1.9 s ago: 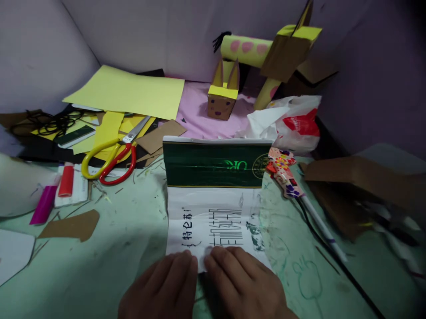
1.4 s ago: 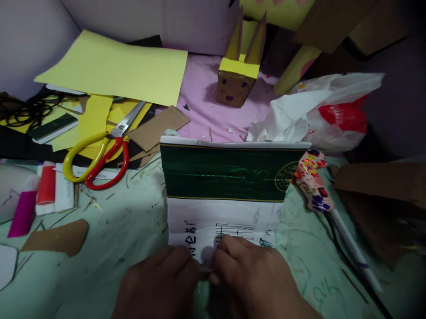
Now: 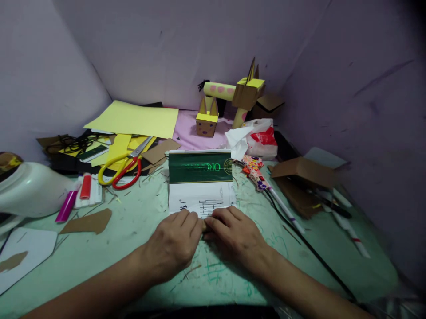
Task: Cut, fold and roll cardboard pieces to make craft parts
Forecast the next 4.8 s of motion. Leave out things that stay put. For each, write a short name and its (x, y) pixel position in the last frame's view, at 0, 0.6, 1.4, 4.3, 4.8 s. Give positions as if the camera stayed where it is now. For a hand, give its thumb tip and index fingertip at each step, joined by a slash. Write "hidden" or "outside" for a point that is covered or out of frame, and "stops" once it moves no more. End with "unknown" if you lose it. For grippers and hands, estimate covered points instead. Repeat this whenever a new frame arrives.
green and white printed cardboard sheet with brown back: (201, 188) (200, 184) (205, 197) hidden (210, 198)
left hand: (190, 230)/(201, 228) (193, 218)/(195, 225) (198, 241)/(205, 242) unknown
right hand: (206, 231)/(207, 226) (204, 219)/(209, 222) (242, 240)/(233, 245) unknown

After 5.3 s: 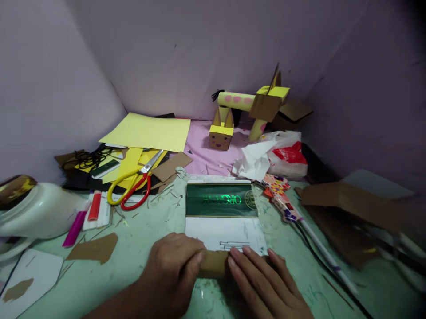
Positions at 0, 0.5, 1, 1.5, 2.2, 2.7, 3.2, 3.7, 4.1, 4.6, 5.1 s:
green and white printed cardboard sheet with brown back: (222, 229) (223, 226) (221, 219) (220, 218) (220, 209) (219, 212) (216, 205) (218, 227) (218, 219) (214, 212) (216, 216)
left hand: (197, 254)/(207, 258) (207, 288)/(224, 275) (216, 259)/(214, 275) (216, 269)/(223, 255) (204, 237)/(212, 236) (210, 208)/(212, 199) (219, 232)/(218, 221) (215, 255)/(220, 250) (214, 223)/(217, 204) (208, 187)/(202, 168) (216, 228)/(215, 211)
right hand: (249, 295)/(227, 272) (248, 295)/(227, 271) (232, 273)/(231, 272) (216, 272)/(230, 257) (228, 232)/(229, 233) (225, 207)/(228, 206) (218, 198)/(224, 202) (229, 255)/(223, 244) (219, 224)/(222, 219) (215, 187)/(222, 194) (217, 202)/(222, 204)

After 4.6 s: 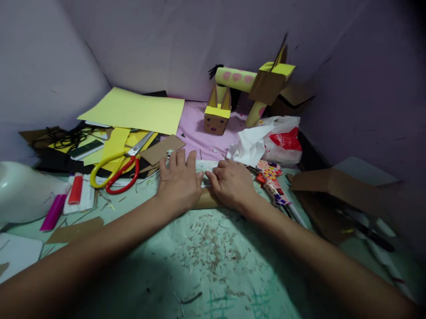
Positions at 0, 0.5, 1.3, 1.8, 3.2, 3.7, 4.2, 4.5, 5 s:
green and white printed cardboard sheet with brown back: (206, 197) (207, 201) (207, 198) (207, 206) (177, 305) (177, 239) (195, 219) (197, 215) (205, 197)
left hand: (200, 171)/(194, 152) (206, 212)/(207, 195) (205, 185)/(201, 190) (199, 215)/(206, 201) unknown
right hand: (208, 171)/(214, 179) (209, 186)/(214, 188) (208, 192)/(212, 190) (209, 212)/(210, 193) outside/(190, 287) (186, 262)/(179, 253) unknown

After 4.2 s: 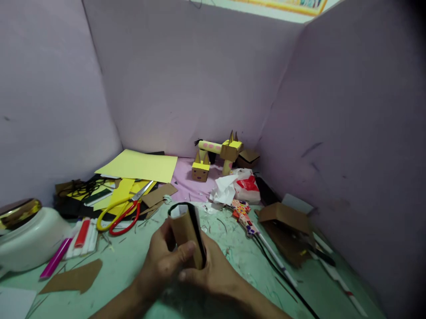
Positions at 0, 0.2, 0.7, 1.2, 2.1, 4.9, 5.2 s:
green and white printed cardboard sheet with brown back: (188, 236) (189, 238) (194, 225) (203, 229) (201, 234) (213, 238) (205, 230)
left hand: (195, 239)/(190, 223) (185, 213)/(186, 205) unknown

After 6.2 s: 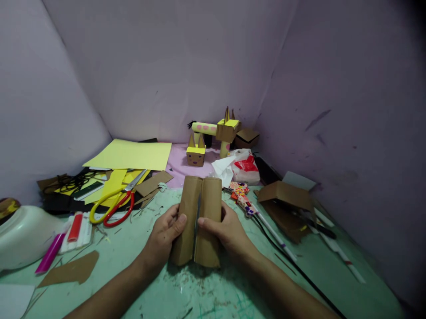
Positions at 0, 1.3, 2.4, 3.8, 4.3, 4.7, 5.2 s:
green and white printed cardboard sheet with brown back: (198, 222) (197, 228) (192, 227) stops
left hand: (189, 213)/(193, 202) (190, 242)/(184, 233) (188, 221)/(186, 220) (189, 218)/(187, 220) (189, 220)/(186, 221) (187, 219)/(182, 220) (186, 216)/(181, 217)
right hand: (198, 220)/(203, 203) (191, 250)/(189, 225) (193, 239)/(192, 214) (183, 242)/(192, 216) (184, 244)/(192, 218) (193, 236)/(199, 212) (202, 234)/(199, 215)

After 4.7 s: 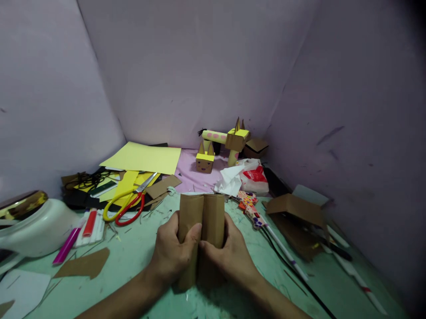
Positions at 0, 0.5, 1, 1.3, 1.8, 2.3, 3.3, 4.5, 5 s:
green and white printed cardboard sheet with brown back: (200, 236) (202, 236) (200, 235) (197, 261) (198, 260) (200, 272) (198, 259) (199, 236) (200, 242)
left hand: (197, 224)/(192, 225) (197, 221)/(191, 221) (196, 219)/(191, 222) (209, 233)/(201, 231) (203, 238)/(203, 232) (185, 239)/(184, 216) (189, 236)/(192, 232) (173, 247)/(174, 254) unknown
right hand: (202, 242)/(208, 218) (211, 241)/(209, 221) (206, 235)/(217, 203) (225, 227)/(211, 194) (220, 233)/(206, 228) outside/(201, 299) (234, 317)/(205, 298) (236, 255)/(218, 241) (244, 254)/(225, 240)

